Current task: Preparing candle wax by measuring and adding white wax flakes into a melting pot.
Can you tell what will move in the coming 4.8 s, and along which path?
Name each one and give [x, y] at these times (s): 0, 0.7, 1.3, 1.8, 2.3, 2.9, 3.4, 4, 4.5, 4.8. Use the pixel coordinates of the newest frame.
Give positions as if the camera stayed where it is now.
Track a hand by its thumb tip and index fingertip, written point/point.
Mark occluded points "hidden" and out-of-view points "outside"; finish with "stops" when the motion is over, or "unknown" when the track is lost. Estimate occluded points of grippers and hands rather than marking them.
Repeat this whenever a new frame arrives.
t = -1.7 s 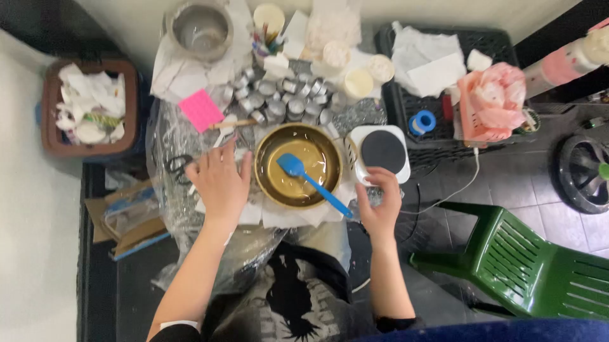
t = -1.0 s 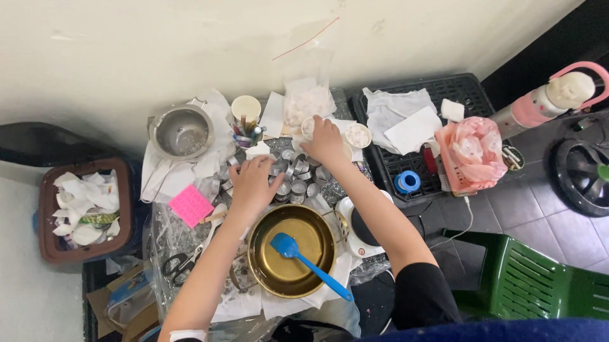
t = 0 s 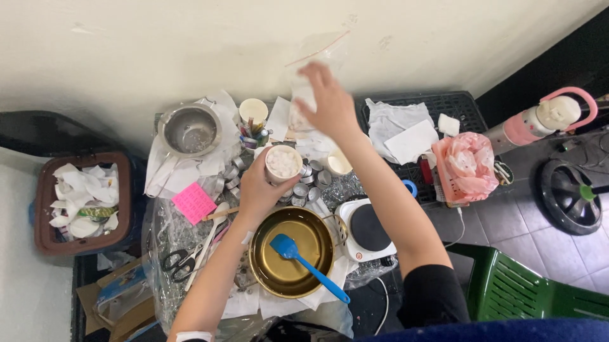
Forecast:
white paper cup for wax: [283, 164] [266, 196] [264, 242] [289, 256] [288, 256] [285, 244] [293, 259] [293, 252] [294, 269] [294, 265]
clear zip bag of wax flakes: [308, 95] [318, 132] [303, 141] stops
left hand: [299, 178]/[276, 149] [287, 206]/[259, 173] [279, 248]/[255, 216] [295, 276]/[276, 230] [285, 266]/[276, 231] [295, 259]/[271, 226] [287, 275]/[282, 233] [297, 286]/[285, 230] [300, 286]/[288, 241] [297, 283]/[289, 238]
right hand: [297, 103]/[302, 71] [308, 150]/[314, 148] [296, 216]/[298, 183] [280, 273]/[295, 222] [280, 274]/[287, 226] [280, 274]/[295, 216] [288, 282]/[287, 233] [284, 271]/[300, 224] [291, 288]/[284, 238] [291, 280]/[292, 237]

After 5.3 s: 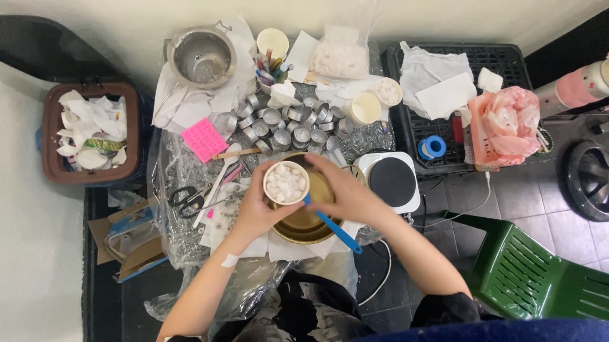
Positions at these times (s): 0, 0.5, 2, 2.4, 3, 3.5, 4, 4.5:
white paper cup for wax: [285, 183] [272, 161] [180, 172] [209, 164] [286, 93] [307, 64] [277, 86] [274, 87]
clear zip bag of wax flakes: [341, 48] [341, 48] [237, 107] [242, 111] [220, 125] [219, 120] [211, 125] [209, 126]
left hand: [300, 207]/[278, 163] [284, 185]/[264, 138] [198, 185]/[173, 160] [231, 180]/[194, 147] [289, 120]/[264, 72] [277, 113]/[271, 98] [269, 111]/[261, 107] [266, 111]/[258, 108]
right hand: [307, 210]/[308, 155] [355, 18]/outside [276, 47]/[281, 53] [284, 76]/[286, 76] [310, 124]/[301, 52] [303, 93]/[310, 38] [275, 111]/[278, 67] [265, 109]/[269, 69]

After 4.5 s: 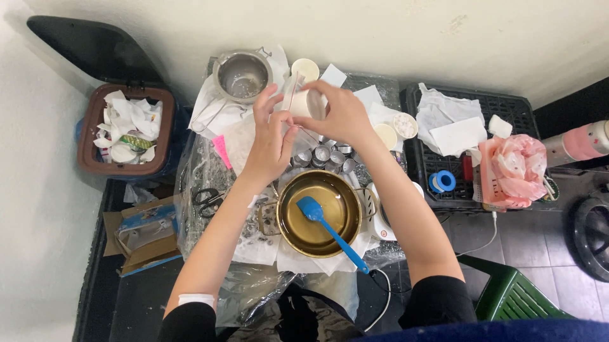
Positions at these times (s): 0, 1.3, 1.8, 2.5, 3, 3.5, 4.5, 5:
white paper cup for wax: [305, 105] [342, 120] [333, 105] [328, 97] [318, 95] [320, 96] [316, 104] [317, 102]
left hand: [297, 124]/[291, 121] [325, 148]/[322, 114] [332, 105]/[329, 94] [313, 106]/[308, 92] [321, 120]/[306, 75] [319, 119]/[311, 85] [317, 131]/[307, 83] [315, 128]/[312, 85]
right hand: [295, 123]/[304, 89] [362, 97]/[328, 107] [351, 84]/[332, 98] [342, 76]/[328, 82] [323, 77]/[322, 79] [310, 109]/[321, 78] [311, 123]/[314, 82] [305, 120]/[315, 83]

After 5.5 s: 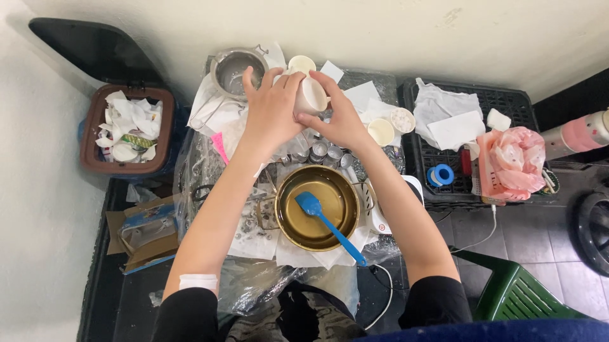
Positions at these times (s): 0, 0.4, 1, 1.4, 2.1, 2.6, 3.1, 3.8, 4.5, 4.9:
white paper cup for wax: [309, 96] [307, 104] [318, 98] [335, 146] [318, 193] [310, 182] [287, 163] [285, 150] [285, 114] [328, 91]
clear zip bag of wax flakes: [241, 128] [241, 128] [266, 120] stops
left hand: [306, 119]/[302, 76] [313, 134]/[301, 78] [288, 124]/[272, 84] [339, 179]/[319, 113] [326, 209]/[321, 172] [326, 202]/[301, 161] [303, 183]/[281, 141] [298, 168]/[277, 128] [306, 138]/[271, 93] [322, 138]/[301, 95]
right hand: [299, 119]/[312, 74] [298, 119]/[306, 84] [342, 87]/[320, 94] [357, 127]/[327, 125] [328, 198]/[323, 185] [343, 156]/[339, 143] [311, 113]/[309, 100] [302, 153]/[309, 147] [311, 133]/[307, 96] [324, 123]/[338, 69]

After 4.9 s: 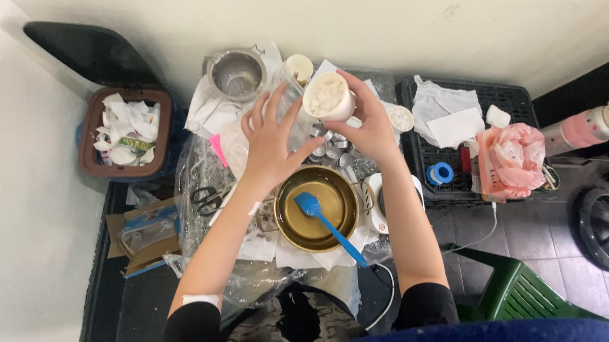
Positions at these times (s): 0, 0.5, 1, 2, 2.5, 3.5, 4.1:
white paper cup for wax: [328, 97] [308, 108] [335, 116] [322, 227] [317, 215] [323, 209] [320, 201]
clear zip bag of wax flakes: [249, 123] [248, 123] [261, 134] stops
left hand: [323, 144]/[300, 100] [313, 148]/[290, 112] [319, 155]/[290, 105] [305, 222]/[309, 211] [316, 218]/[311, 192] [335, 231]/[321, 192] [334, 217]/[316, 179]
right hand: [324, 129]/[338, 74] [306, 132]/[306, 84] [357, 110]/[329, 102] [305, 247]/[319, 206] [335, 217]/[313, 202] [352, 204]/[320, 194] [331, 204]/[317, 191]

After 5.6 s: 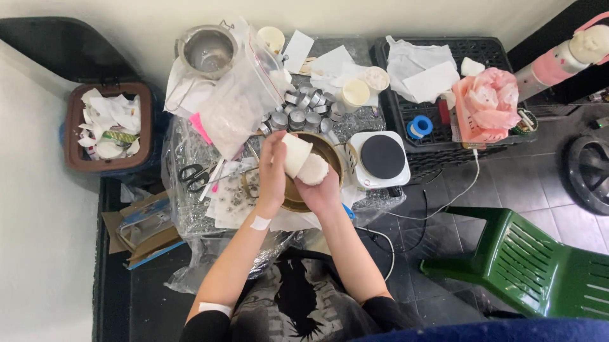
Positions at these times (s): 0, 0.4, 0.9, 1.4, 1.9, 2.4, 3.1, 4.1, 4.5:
white paper cup for wax: [295, 155] [281, 151] [283, 162] [273, 160] [269, 159] [263, 154] [225, 147] [233, 144] [234, 142]
round white wax block: [313, 170] [318, 167] [328, 166] [325, 113] [323, 135] [321, 111] [288, 56] [253, 91] [249, 101]
left hand: [281, 144]/[285, 134] [254, 139]/[276, 133] [294, 171]/[275, 147] [275, 164]/[259, 144] [269, 161]/[258, 145] [253, 151]/[253, 140] [211, 144]/[215, 134] [218, 141]/[222, 131] [219, 141]/[222, 130]
right hand: [322, 160]/[308, 150] [332, 154]/[313, 145] [343, 154]/[325, 144] [340, 96]/[318, 87] [332, 117]/[314, 112] [329, 94]/[312, 88] [292, 31]/[272, 42] [250, 105]/[241, 85] [243, 108]/[248, 94]

